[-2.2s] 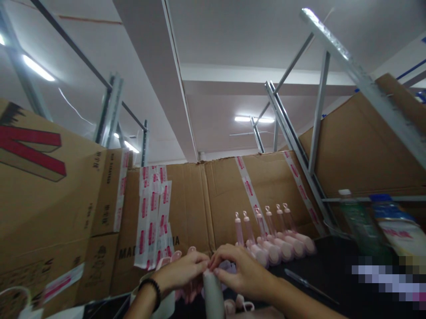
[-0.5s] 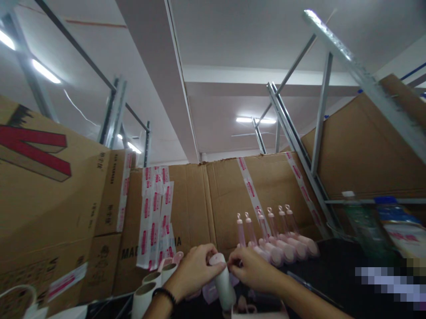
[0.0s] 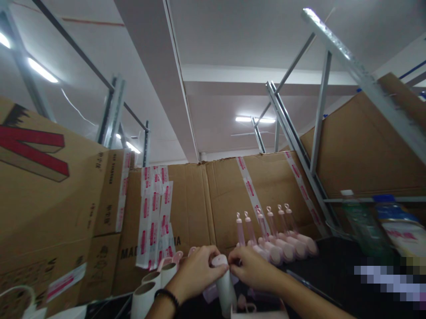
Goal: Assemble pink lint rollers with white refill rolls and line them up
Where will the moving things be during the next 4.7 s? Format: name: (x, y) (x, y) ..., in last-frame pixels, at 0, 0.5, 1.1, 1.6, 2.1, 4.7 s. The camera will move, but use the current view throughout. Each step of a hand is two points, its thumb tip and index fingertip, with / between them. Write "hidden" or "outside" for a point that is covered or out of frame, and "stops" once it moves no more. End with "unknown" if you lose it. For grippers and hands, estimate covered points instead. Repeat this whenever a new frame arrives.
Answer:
white refill roll: (224, 287) (224, 288) (224, 288) (224, 288) (212, 257) (201, 248)
left hand: (224, 267)/(222, 267) (224, 265)/(222, 266) (226, 267)/(224, 268) (228, 270)/(222, 272) (207, 233)/(204, 248) (195, 231)/(196, 242)
right hand: (234, 269)/(228, 274) (234, 269)/(230, 273) (233, 269)/(230, 273) (234, 271)/(230, 276) (223, 265)/(217, 233) outside/(254, 314)

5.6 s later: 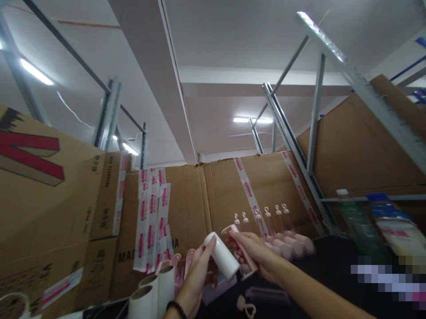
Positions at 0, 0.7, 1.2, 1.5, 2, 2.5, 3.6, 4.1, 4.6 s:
white refill roll: (222, 256) (228, 259) (225, 268) (229, 269) (230, 268) (232, 268) (227, 254) stops
pink lint roller housing: (240, 252) (240, 253) (238, 269) (239, 269) (240, 269) (241, 269) (237, 245) stops
left hand: (216, 239)/(216, 245) (221, 240)/(223, 246) (227, 242)/(222, 242) (235, 247)/(229, 244) (238, 246)/(232, 243) (241, 247)/(235, 243) (237, 266)/(227, 245) (241, 265)/(231, 240) (241, 267)/(232, 241)
right hand: (230, 231)/(228, 239) (229, 230)/(224, 240) (232, 233)/(229, 241) (234, 233)/(234, 240) (238, 232)/(237, 237) (239, 232)/(237, 237) (223, 246)/(231, 233) stops

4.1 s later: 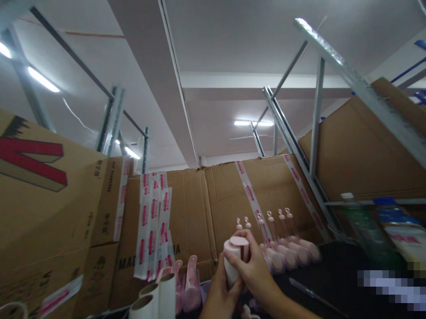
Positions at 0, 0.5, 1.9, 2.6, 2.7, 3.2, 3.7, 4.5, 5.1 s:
white refill roll: (231, 263) (231, 263) (224, 252) (221, 250) (222, 250) (224, 251) stops
pink lint roller housing: (241, 253) (241, 252) (233, 257) (229, 259) (230, 259) (231, 259) hidden hidden hidden
left hand: (245, 274)/(234, 247) (245, 275)/(235, 248) (229, 261)/(224, 253) (222, 260)/(218, 250) stops
right hand: (228, 252)/(234, 241) (228, 254)/(234, 241) (236, 236)/(235, 235) (241, 238)/(239, 236) (241, 240)/(239, 238) (241, 239)/(242, 240) (243, 242)/(243, 244) stops

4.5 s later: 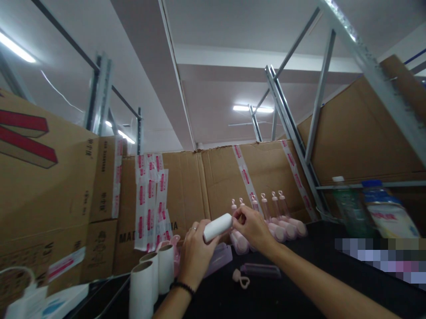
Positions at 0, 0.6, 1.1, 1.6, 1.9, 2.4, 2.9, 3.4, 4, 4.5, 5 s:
white refill roll: (218, 227) (217, 227) (217, 224) (214, 223) (220, 225) (230, 217) (255, 207) stops
pink lint roller housing: hidden hidden (223, 232) (222, 229) (226, 233) (236, 222) (263, 210) stops
left hand: (216, 236)/(213, 226) (215, 235)/(213, 225) (216, 232)/(212, 221) (217, 227)/(217, 227) (216, 227)/(220, 229) (219, 225)/(228, 234) stops
right hand: (236, 219)/(235, 220) (236, 220)/(234, 220) (233, 215)/(232, 207) (229, 230)/(224, 206) (228, 230)/(224, 219) (242, 202)/(236, 208) (272, 195)/(255, 196) stops

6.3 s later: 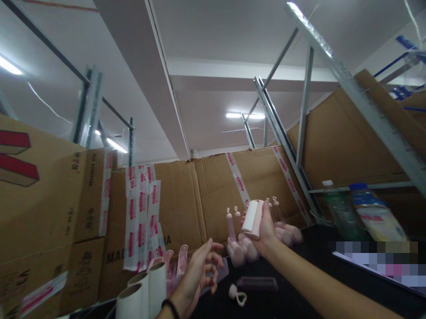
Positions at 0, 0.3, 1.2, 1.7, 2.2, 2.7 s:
white refill roll: (250, 217) (250, 217) (237, 226) (230, 232) (226, 235) (225, 255)
pink lint roller housing: (257, 220) (256, 220) (251, 221) (232, 254) (225, 255) (216, 260)
left hand: (212, 239)/(222, 248) (211, 240)/(222, 249) (212, 240)/(222, 249) (223, 245)/(223, 251) (227, 251)/(218, 254) (213, 240)/(212, 242)
right hand: (268, 202)/(250, 209) (267, 201)/(249, 209) (250, 201)/(247, 214) (217, 234)/(221, 238) (221, 230)/(218, 235) (218, 233)/(212, 238)

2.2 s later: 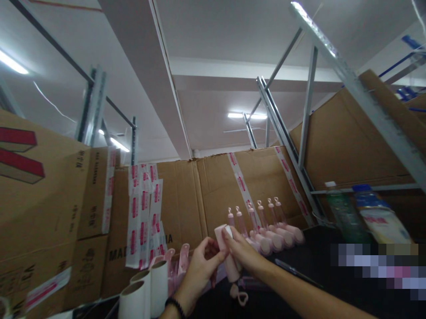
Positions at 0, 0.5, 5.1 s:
white refill roll: (228, 234) (227, 254) hidden
pink lint roller housing: (227, 254) (218, 258) hidden
left hand: (229, 250)/(220, 252) (215, 239)/(214, 241) unknown

